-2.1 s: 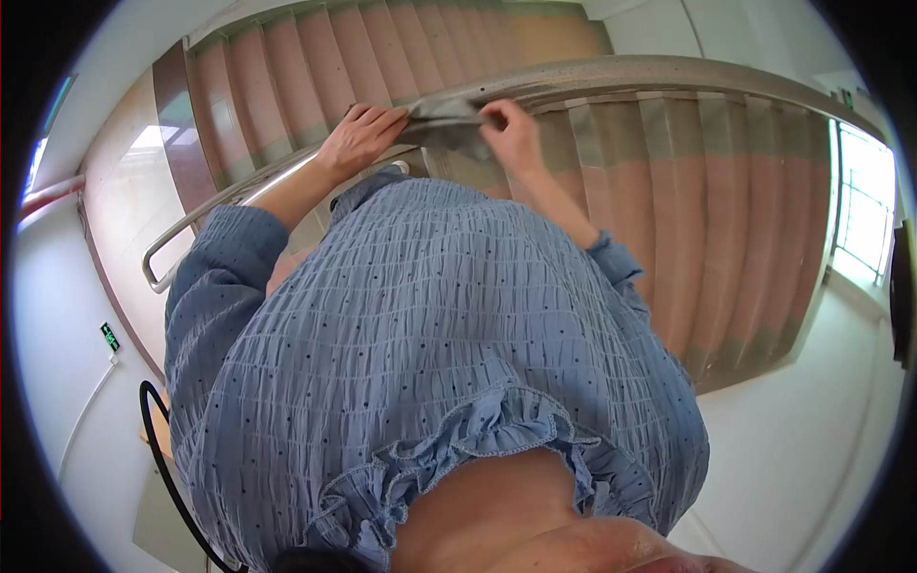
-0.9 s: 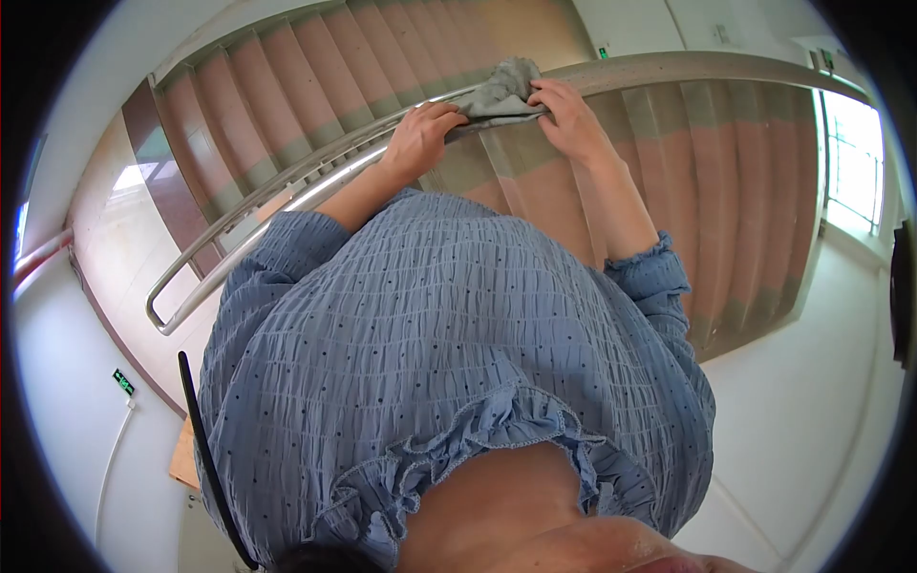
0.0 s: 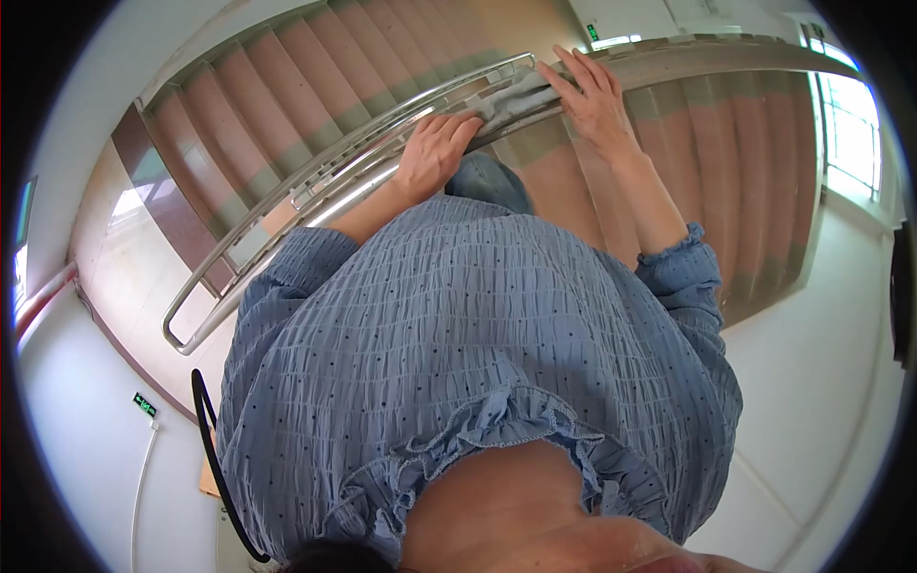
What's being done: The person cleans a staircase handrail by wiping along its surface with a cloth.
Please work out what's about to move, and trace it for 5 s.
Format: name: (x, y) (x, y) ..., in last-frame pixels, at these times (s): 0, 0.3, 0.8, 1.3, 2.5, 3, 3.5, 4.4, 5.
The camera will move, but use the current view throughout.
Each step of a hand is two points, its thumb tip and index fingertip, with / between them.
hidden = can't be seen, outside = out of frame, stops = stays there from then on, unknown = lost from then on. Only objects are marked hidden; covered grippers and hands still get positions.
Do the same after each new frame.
gray cleaning cloth: (513, 100) (519, 100) (496, 101) (389, 145) (507, 80) (470, 100) (462, 104) (503, 97) (517, 103)
left hand: (463, 142)/(479, 122) (475, 149)/(486, 131) (439, 150)/(449, 135) (347, 189)/(347, 175) (457, 101)/(476, 84) (426, 115)/(439, 98) (412, 125)/(428, 108) (455, 126)/(475, 116) (473, 127)/(486, 119)
right hand: (564, 97)/(539, 71) (579, 111)/(555, 92) (555, 111)/(544, 98) (427, 140)/(424, 134) (544, 76)/(540, 64) (506, 77)/(500, 72) (502, 99)/(497, 93) (545, 105)/(541, 93) (556, 112)/(556, 101)

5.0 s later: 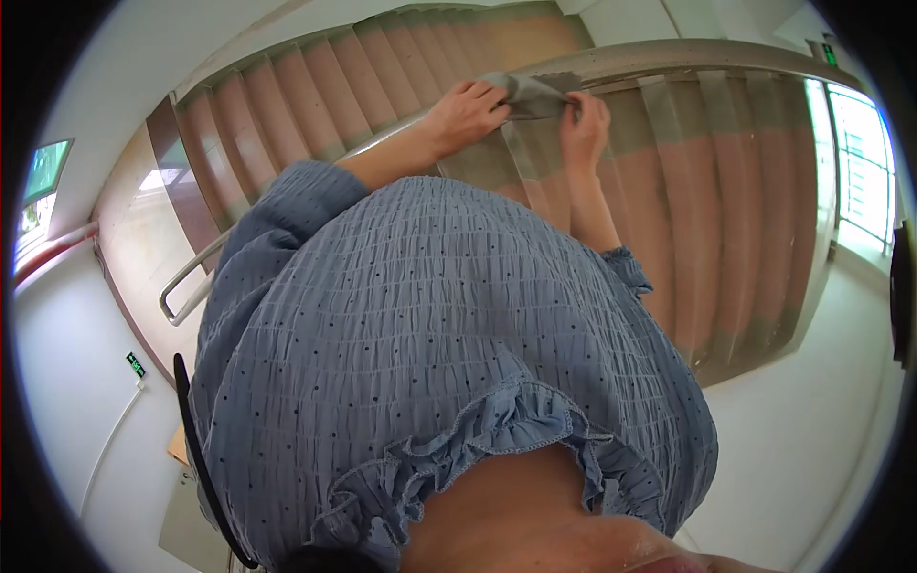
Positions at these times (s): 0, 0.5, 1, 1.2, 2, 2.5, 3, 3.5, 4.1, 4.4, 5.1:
gray cleaning cloth: (532, 96) (515, 110) (454, 127) (457, 125) (522, 85) (472, 90) (468, 137) (431, 134) (409, 140) (457, 112) (438, 114)
left hand: (487, 119)/(501, 111) (500, 140)/(502, 134) (431, 148)/(435, 140) (430, 138)/(433, 131) (471, 101)/(494, 90) (423, 118)/(445, 103) (425, 150)/(445, 137) (390, 144)/(408, 131) (371, 165)/(386, 147) (415, 135)/(432, 121) (401, 149)/(413, 138)
right hand: (571, 105)/(572, 95) (532, 134)/(533, 127) (472, 145)/(467, 140) (466, 150)/(460, 144) (555, 74)/(551, 66) (500, 68)/(493, 68) (497, 131)/(500, 122) (464, 119)/(465, 117) (440, 131)/(439, 130) (495, 93)/(490, 92) (472, 129)/(466, 121)

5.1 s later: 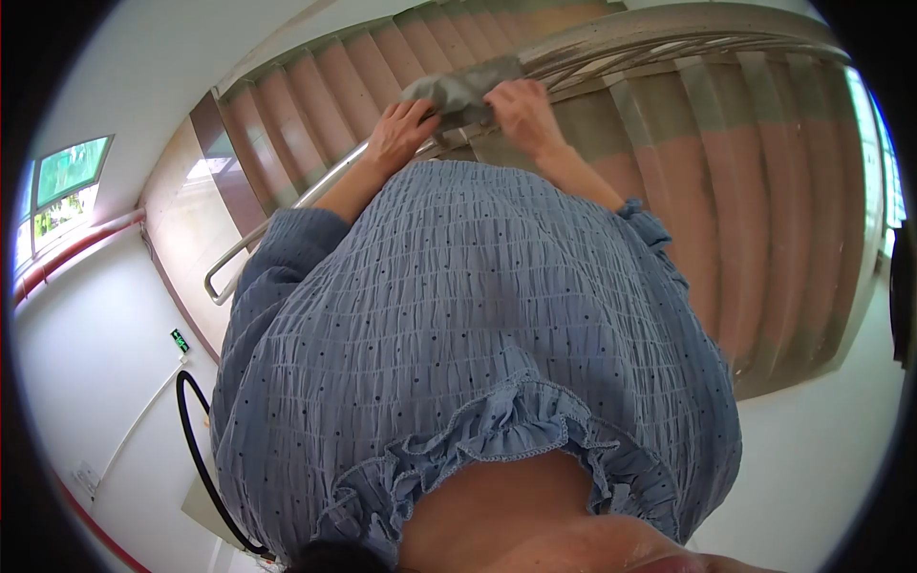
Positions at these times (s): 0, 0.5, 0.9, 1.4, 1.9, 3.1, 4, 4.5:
gray cleaning cloth: (460, 93) (488, 90) (491, 97) (484, 102) (503, 95) (524, 57) (564, 18) (526, 0)
left hand: (425, 130)/(437, 119) (476, 122)/(482, 115) (489, 138)/(495, 132) (492, 144)/(494, 137) (472, 121)/(488, 111) (473, 74)/(477, 67) (502, 47)/(522, 33) (469, 30)/(477, 24)
right hand: (497, 107)/(490, 99) (526, 105)/(525, 96) (502, 104)/(500, 98) (496, 97)/(478, 89) (513, 115)/(508, 108) (559, 42)/(557, 35) (604, 6)/outside outside

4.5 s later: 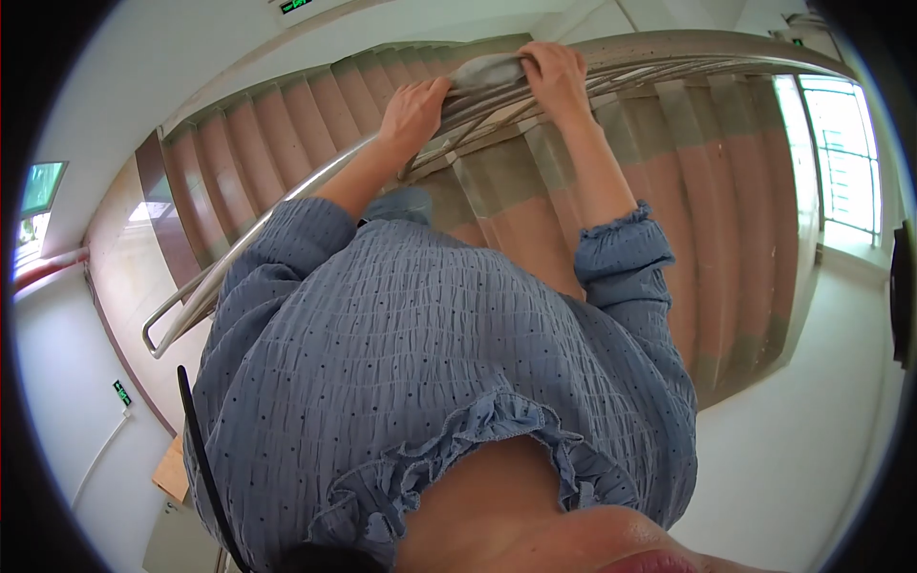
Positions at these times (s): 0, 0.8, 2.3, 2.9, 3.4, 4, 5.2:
gray cleaning cloth: (486, 73) (526, 75) (456, 132) (503, 94) (431, 136) (424, 144) (554, 86)
left hand: (433, 98)/(441, 93) (462, 94)/(480, 78) (417, 148)/(424, 135) (453, 109)/(463, 97) (389, 162)/(398, 147) (383, 175)/(393, 160) (503, 94)/(510, 89)
right hand: (521, 60)/(518, 53) (574, 65)/(573, 56) (497, 124)/(489, 113) (548, 86)/(537, 77) (480, 124)/(464, 117) (477, 140)/(461, 141) (590, 108)/(584, 97)

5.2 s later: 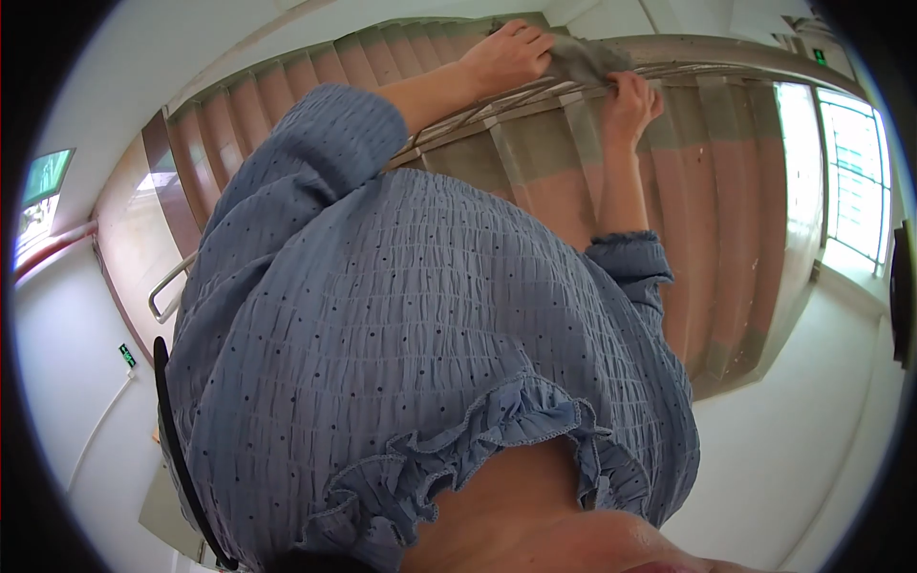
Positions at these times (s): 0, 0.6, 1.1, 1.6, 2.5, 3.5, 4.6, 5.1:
gray cleaning cloth: (580, 60) (477, 66) (460, 75) (512, 70) (499, 75) (485, 75) (432, 97) (491, 68)
left hand: (526, 63)/(534, 59) (426, 82)/(445, 69) (414, 85)/(432, 71) (455, 90)/(479, 79) (448, 96)/(461, 88) (456, 95)/(468, 84) (385, 119)/(400, 105) (438, 90)/(456, 77)
right hand: (616, 86)/(610, 75) (532, 56)/(511, 49) (506, 61)/(492, 56) (562, 67)/(545, 59) (547, 92)/(534, 87) (511, 103)/(509, 93) (476, 85)/(466, 86) (544, 56)/(529, 53)

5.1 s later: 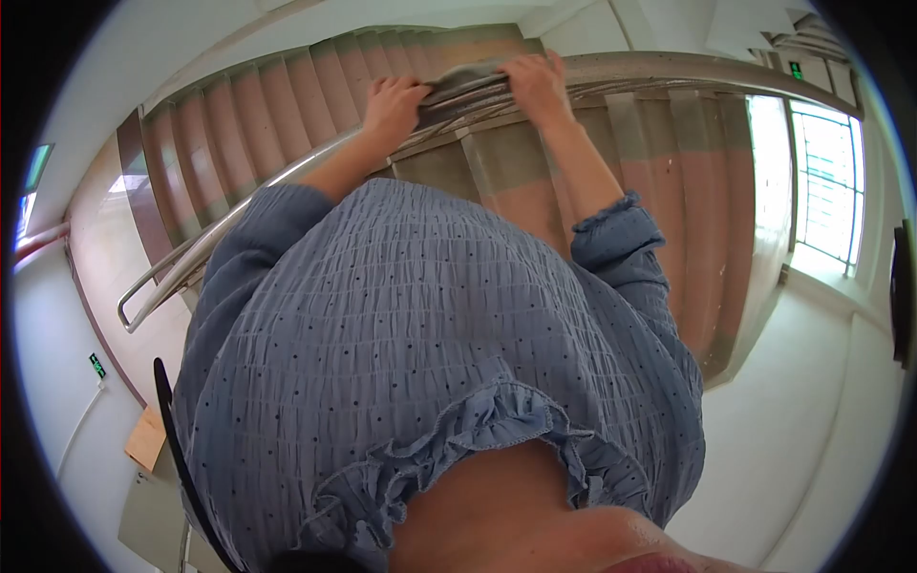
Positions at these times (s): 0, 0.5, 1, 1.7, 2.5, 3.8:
gray cleaning cloth: (466, 80) (485, 83) (451, 89) (419, 114) (467, 95) (493, 87)
left hand: (411, 101)/(430, 88) (431, 102)/(448, 92) (404, 106)/(420, 93) (368, 142)/(386, 127) (412, 117)/(428, 103) (433, 107)/(445, 98)
right hand: (519, 69)/(504, 66) (538, 70)/(521, 67) (513, 80)/(496, 72) (467, 115)/(454, 113) (518, 93)/(502, 90) (544, 87)/(529, 79)

